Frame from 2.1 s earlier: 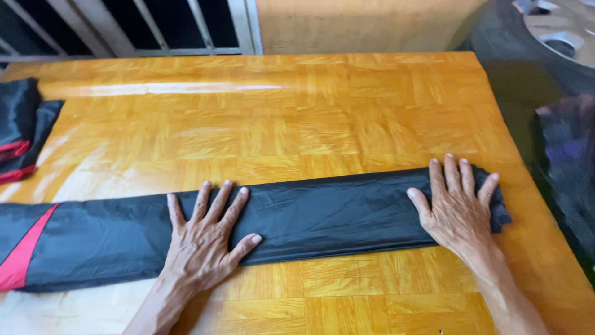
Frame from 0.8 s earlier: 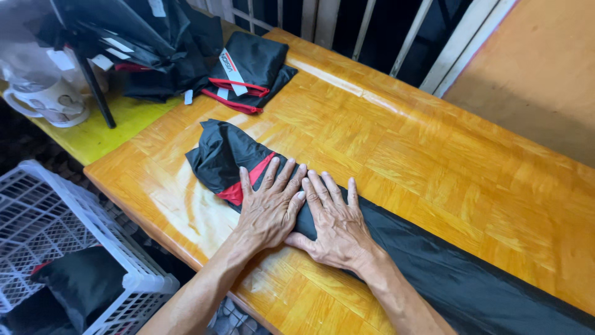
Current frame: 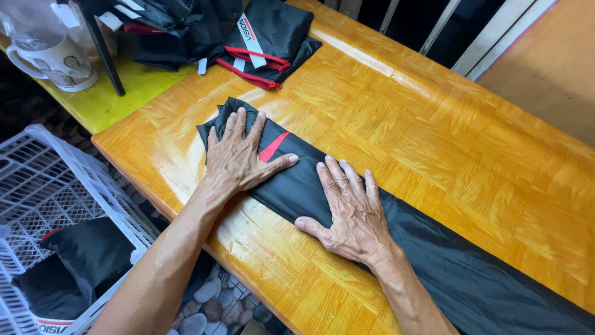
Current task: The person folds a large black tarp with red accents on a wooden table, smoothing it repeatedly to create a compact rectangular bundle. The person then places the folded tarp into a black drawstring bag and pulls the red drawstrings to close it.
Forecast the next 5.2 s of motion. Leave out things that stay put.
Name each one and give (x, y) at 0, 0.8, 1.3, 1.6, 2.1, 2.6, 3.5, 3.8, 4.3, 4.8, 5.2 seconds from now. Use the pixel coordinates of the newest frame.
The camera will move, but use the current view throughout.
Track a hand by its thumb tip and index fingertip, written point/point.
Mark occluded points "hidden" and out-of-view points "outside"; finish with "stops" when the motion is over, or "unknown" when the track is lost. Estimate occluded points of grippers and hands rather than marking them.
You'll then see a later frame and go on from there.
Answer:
black tarp with red accents: (400, 237) (400, 237) (400, 237) (400, 237) (400, 237) (400, 237) (435, 260) (408, 251) (384, 236) (364, 223) (353, 217)
left hand: (297, 158)/(264, 114) (286, 147)/(266, 118) (391, 233)/(396, 192) (382, 240)/(389, 192) outside/(561, 302) outside outside outside outside outside outside/(575, 328)
right hand: (297, 222)/(319, 167) (321, 221)/(352, 178) (362, 244)/(396, 196) (467, 312)/(510, 270) outside outside outside outside outside outside outside

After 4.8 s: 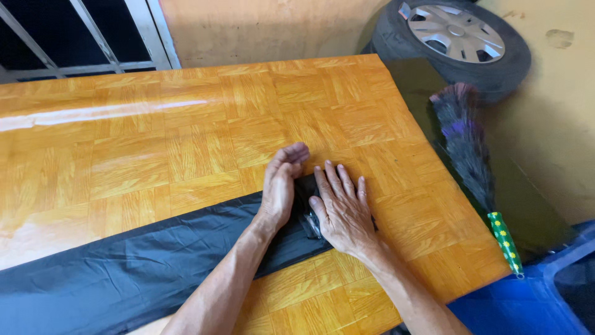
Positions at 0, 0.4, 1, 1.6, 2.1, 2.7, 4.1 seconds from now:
black tarp with red accents: (139, 268) (128, 276) (175, 257) (181, 254) (171, 258) (152, 265) (140, 267)
left hand: (297, 168)/(305, 145) (307, 201)/(309, 189) (355, 212)/(358, 197) (349, 211)/(349, 203) (342, 214)/(332, 209) (305, 174)/(314, 180) (279, 195)/(281, 184)
right hand: (313, 200)/(315, 169) (312, 201)/(314, 173) (365, 191)/(367, 162) (403, 187)/(406, 179) (376, 205)/(405, 198) (351, 218)/(361, 191) (284, 215)/(301, 177)

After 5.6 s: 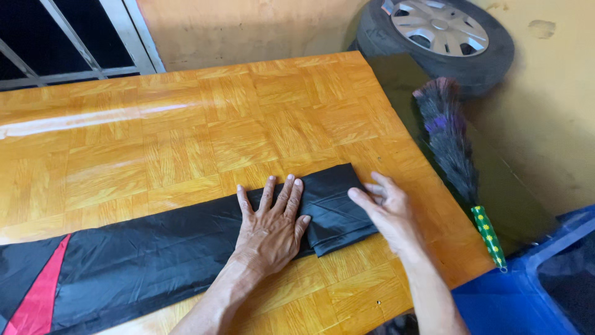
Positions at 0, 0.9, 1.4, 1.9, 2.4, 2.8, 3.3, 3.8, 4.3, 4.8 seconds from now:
black tarp with red accents: (172, 256) (125, 267) (130, 270) (119, 271) (137, 268) (142, 270) (155, 251) (154, 243) (204, 246) (196, 254)
left hand: (307, 218)/(301, 182) (227, 198)/(220, 193) (224, 219)/(225, 194) (222, 220)/(220, 194) (190, 236)/(157, 206) (71, 310)/outside (60, 238)/(61, 270) (100, 245)/(99, 248) (113, 306)/(148, 262) (127, 211)/(128, 254)
right hand: (354, 191)/(370, 173) (286, 255)/(241, 218) (229, 215)/(232, 182) (228, 220)/(234, 183) (220, 229)/(211, 201) (221, 230)/(213, 199) (221, 222)/(219, 191) (221, 223)/(217, 192) (220, 226)/(212, 196) (220, 227)/(210, 196)

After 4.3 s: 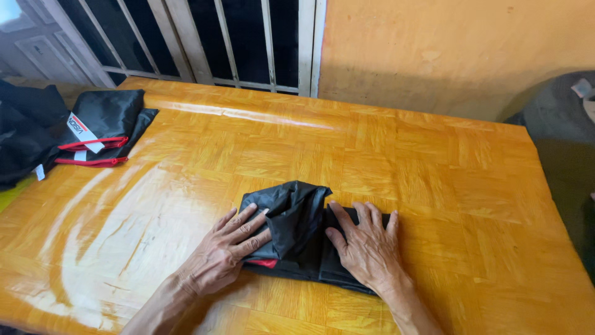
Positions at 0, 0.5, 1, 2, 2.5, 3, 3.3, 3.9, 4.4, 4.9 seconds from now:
left hand: (237, 252)/(272, 233) (282, 189)/(265, 219) (303, 245)/(317, 204) (325, 250)/(330, 218) (326, 256)/(321, 231) (321, 255)/(320, 235) (315, 256)/(323, 196) (330, 262)/(328, 211) stops
right hand: (329, 233)/(332, 205) (328, 233)/(331, 205) (332, 233)/(331, 202) (345, 222)/(341, 194) (339, 221)/(337, 195) (338, 221)/(336, 196) (335, 223)/(336, 197) (330, 227)/(342, 194) (324, 245)/(353, 209) (330, 243)/(336, 211)

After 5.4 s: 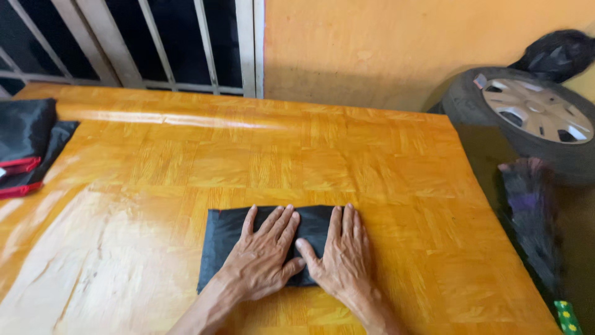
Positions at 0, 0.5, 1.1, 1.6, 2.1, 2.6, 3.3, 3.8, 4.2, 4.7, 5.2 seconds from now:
black tarp with red accents: (284, 248) (285, 243) (281, 238) (258, 243) (247, 236) (257, 231) (275, 226) (270, 228) (276, 222) (274, 234) (263, 230)
left hand: (302, 261)/(297, 216) (296, 250)/(295, 213) (280, 250)/(279, 206) (257, 234)/(260, 222) (218, 206)/(233, 197) (244, 218)/(230, 192) (279, 249)/(251, 215) (268, 253)/(252, 216) (259, 236)/(248, 223) (257, 220)/(214, 183) (250, 205)/(242, 178)
right hand: (301, 244)/(339, 207) (354, 225)/(339, 216) (289, 256)/(305, 248) (268, 267)/(284, 217) (275, 274)/(241, 229) (285, 205)/(283, 181) (290, 247)/(325, 199) (250, 255)/(281, 203) (219, 237)/(234, 226) (211, 184)/(236, 184) (246, 207)/(259, 176)

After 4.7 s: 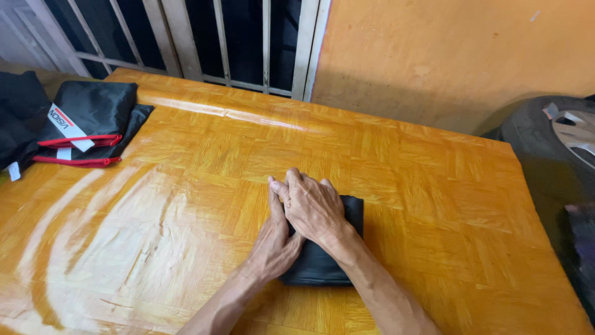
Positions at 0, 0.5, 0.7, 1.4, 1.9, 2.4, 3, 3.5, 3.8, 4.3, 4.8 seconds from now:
black tarp with red accents: (323, 242) (311, 236) (313, 236) (321, 215) (309, 229) (301, 232) (303, 227) (306, 228) (303, 226) (295, 229) (301, 233)
left hand: (308, 226)/(272, 184) (300, 210)/(294, 182) (298, 205)/(295, 180) (319, 219)/(261, 165) (317, 204)/(265, 167) (293, 190)/(283, 202) (316, 205)/(306, 184) (314, 209)/(306, 183) (303, 181)/(295, 197) (298, 181)/(281, 199) (320, 227)/(302, 180)
right hand: (271, 184)/(291, 187) (299, 211)/(314, 183) (300, 211)/(318, 181) (338, 199)/(344, 186) (333, 190)/(339, 187) (325, 192)/(330, 190) (319, 186)/(325, 198) (321, 175)/(324, 196) (321, 171)/(323, 190) (307, 169)/(314, 187) (305, 170)/(311, 191)

